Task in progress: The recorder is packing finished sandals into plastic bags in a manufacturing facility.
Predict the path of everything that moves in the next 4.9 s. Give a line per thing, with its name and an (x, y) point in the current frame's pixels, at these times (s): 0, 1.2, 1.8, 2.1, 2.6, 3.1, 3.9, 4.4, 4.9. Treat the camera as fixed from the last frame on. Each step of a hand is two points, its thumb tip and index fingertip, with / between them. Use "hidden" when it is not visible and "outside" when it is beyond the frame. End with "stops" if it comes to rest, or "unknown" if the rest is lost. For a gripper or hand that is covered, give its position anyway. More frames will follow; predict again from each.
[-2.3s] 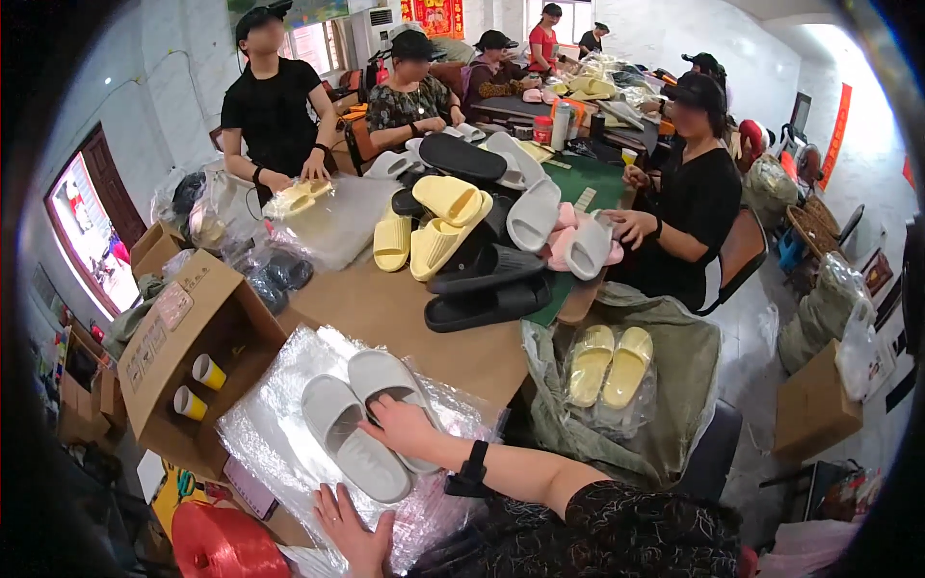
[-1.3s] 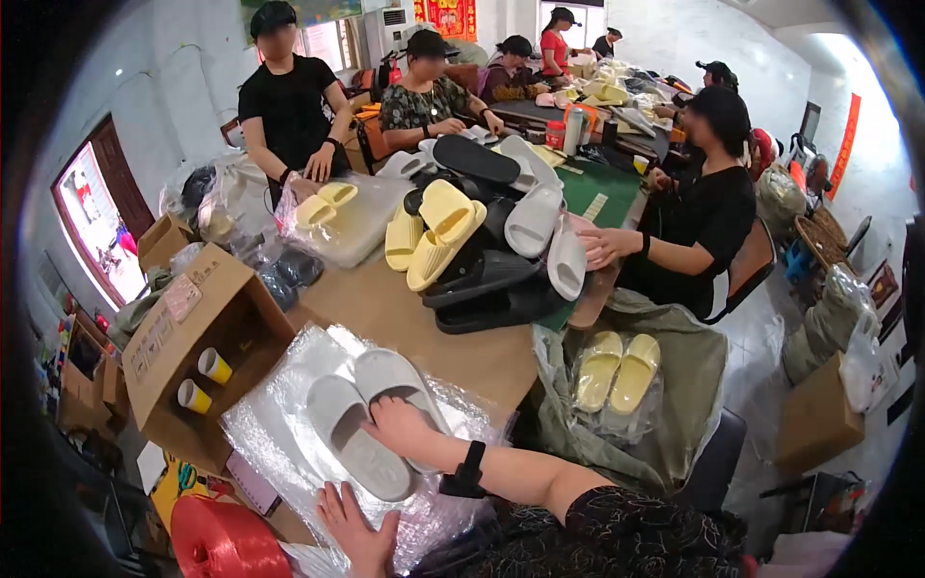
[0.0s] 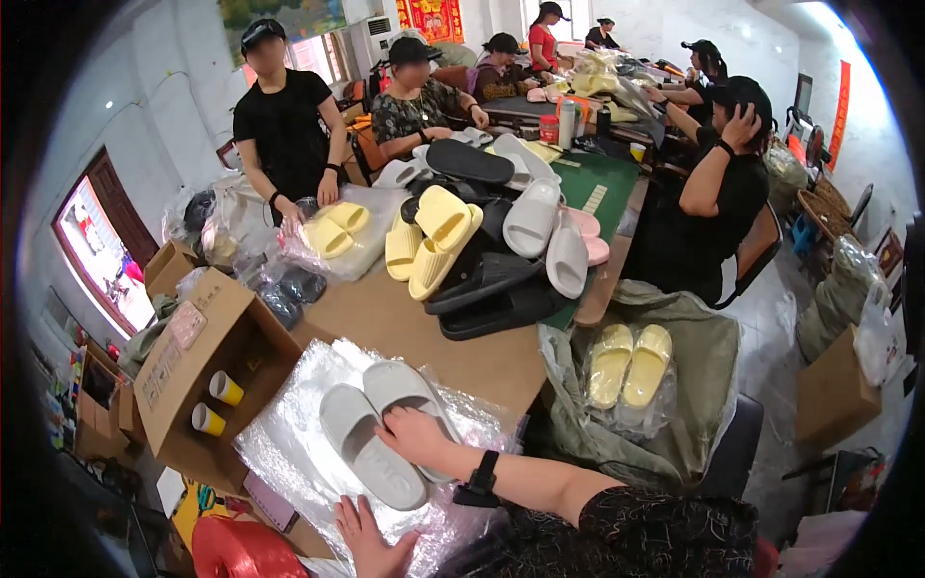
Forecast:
pair of light gray sandals: (390, 431) (514, 395) (485, 454) (464, 486) (448, 468) (354, 410) (369, 438) (369, 438) (384, 443)
clear plastic bag: hidden (324, 498) (324, 498) (324, 498) (353, 464) (383, 461) (386, 458) (382, 464) (393, 466)
left hand: (418, 536)/(361, 500) (435, 510)/(398, 476) (389, 479)/(386, 457) (374, 483)/(367, 456) (430, 498)/(427, 463) (401, 521)/(401, 485) (387, 560)/(373, 541) (391, 564)/(389, 544) (359, 537)/(370, 540)
right hand: (377, 430)/(390, 426) (539, 397)/(530, 386) (520, 456)/(508, 437) (497, 482)/(498, 467) (457, 477)/(458, 468) (348, 427)/(355, 423) (503, 436)/(481, 433) (495, 450)/(481, 453) (474, 412)/(473, 416)

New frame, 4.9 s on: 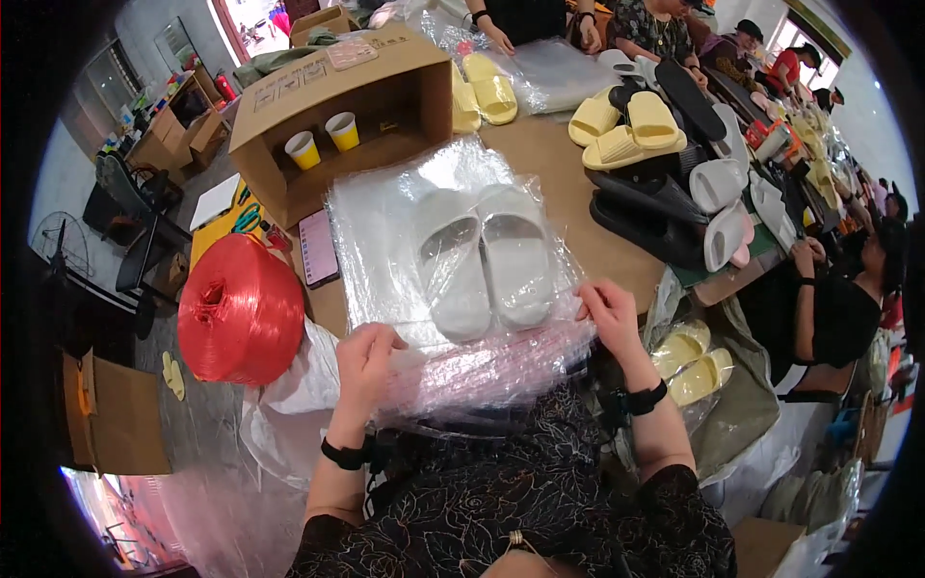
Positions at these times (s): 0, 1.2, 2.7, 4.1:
pair of light gray sandals: (484, 260) (493, 260) (471, 240) (471, 242)
clear plastic bag: (477, 286) (469, 283) (465, 268) (461, 262)
left hand: (392, 332)/(398, 341) (421, 334)/(425, 331) (453, 339)/(453, 301) (429, 336)/(402, 287)
right hand: (581, 291)/(575, 295) (573, 308)/(572, 306) (483, 331)/(493, 286) (469, 235)/(485, 236)

